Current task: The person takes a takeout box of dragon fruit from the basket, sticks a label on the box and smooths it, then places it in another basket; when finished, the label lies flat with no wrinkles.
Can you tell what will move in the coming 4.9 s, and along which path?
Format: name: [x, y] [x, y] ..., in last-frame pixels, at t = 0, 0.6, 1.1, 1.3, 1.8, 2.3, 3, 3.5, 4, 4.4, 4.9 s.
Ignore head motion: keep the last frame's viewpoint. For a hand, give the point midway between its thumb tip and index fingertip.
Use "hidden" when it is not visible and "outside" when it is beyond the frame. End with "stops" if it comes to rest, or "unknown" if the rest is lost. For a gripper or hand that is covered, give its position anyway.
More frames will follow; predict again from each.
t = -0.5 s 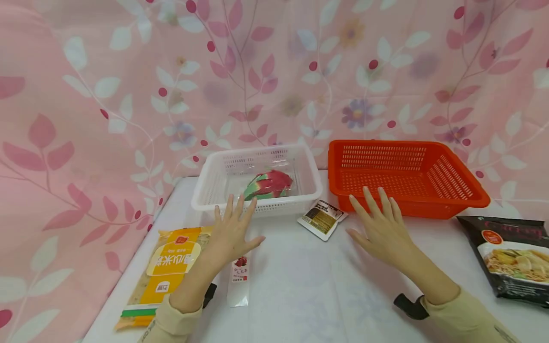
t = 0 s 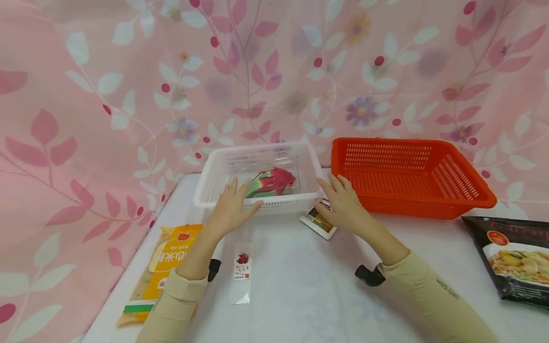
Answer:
clear plastic box of dragon fruit: [269, 179] [269, 179] [266, 179] [265, 179] [266, 180] [267, 180] [265, 174] [271, 163] [301, 188] [322, 226] [328, 253]
left hand: [254, 192] [238, 174] [241, 177] [242, 177] [244, 179] [244, 178] [238, 168] [240, 160] [266, 188] [286, 233] [291, 263]
right hand: [315, 193] [292, 177] [285, 175] [284, 175] [283, 179] [282, 180] [283, 167] [301, 158] [340, 196] [365, 236] [368, 260]

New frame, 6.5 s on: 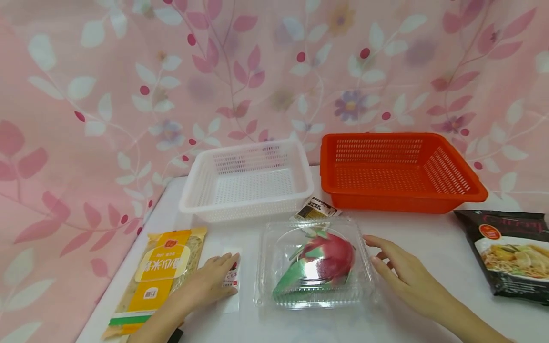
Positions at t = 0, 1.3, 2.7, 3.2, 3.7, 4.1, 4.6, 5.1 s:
dragon fruit label sticker: [231, 273] [230, 267] [297, 293] [292, 315] [298, 328] [310, 328] [311, 319] [313, 315]
white label backing strip: [229, 291] [228, 284] [287, 288] [286, 285] [278, 280] [253, 267] [226, 258] [241, 289]
left hand: [236, 275] [239, 267] [301, 292] [289, 296] [285, 292] [261, 269] [235, 254] [238, 276]
right hand: [365, 251] [360, 247] [308, 309] [305, 325] [308, 333] [314, 331] [314, 319] [315, 314]

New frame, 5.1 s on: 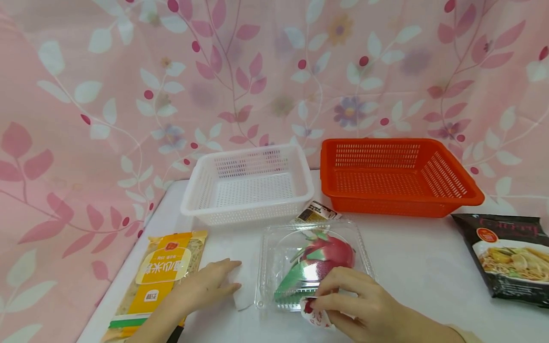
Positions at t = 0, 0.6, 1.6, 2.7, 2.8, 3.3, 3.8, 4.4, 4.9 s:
dragon fruit label sticker: [316, 313] [318, 275] [316, 248] [312, 257] stops
white label backing strip: [243, 290] [230, 287] [228, 273] stops
left hand: [239, 278] [229, 278] [308, 265] [305, 270] stops
right hand: [317, 312] [315, 284] [314, 255] [314, 250] [314, 250] [316, 253] [316, 243] [319, 247] [319, 247]

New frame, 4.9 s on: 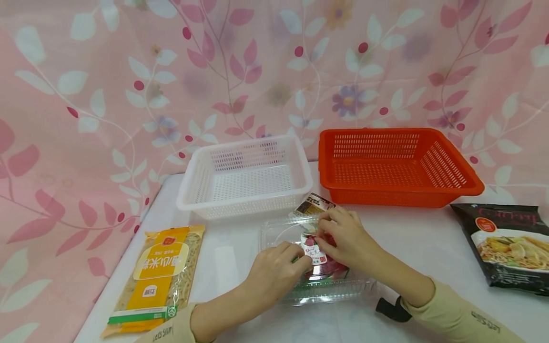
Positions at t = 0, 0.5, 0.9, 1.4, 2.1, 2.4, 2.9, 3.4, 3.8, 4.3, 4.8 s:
clear plastic box of dragon fruit: [316, 259] [316, 259] [316, 259] [316, 259] [316, 259] [316, 259] [320, 259] [323, 258] [329, 251] [345, 232] [372, 194]
dragon fruit label sticker: [314, 250] [316, 251] [313, 250] [313, 249] [317, 254] [318, 251] [318, 250] [321, 248] [328, 241] [344, 223] [373, 186]
left hand: [304, 265] [311, 275] [327, 281] [325, 283] [319, 286] [296, 269] [291, 253] [294, 249] [300, 244] [315, 224] [339, 185]
right hand: [318, 241] [314, 234] [309, 244] [319, 242] [328, 250] [348, 251] [346, 255] [346, 249] [353, 245] [372, 227] [404, 190]

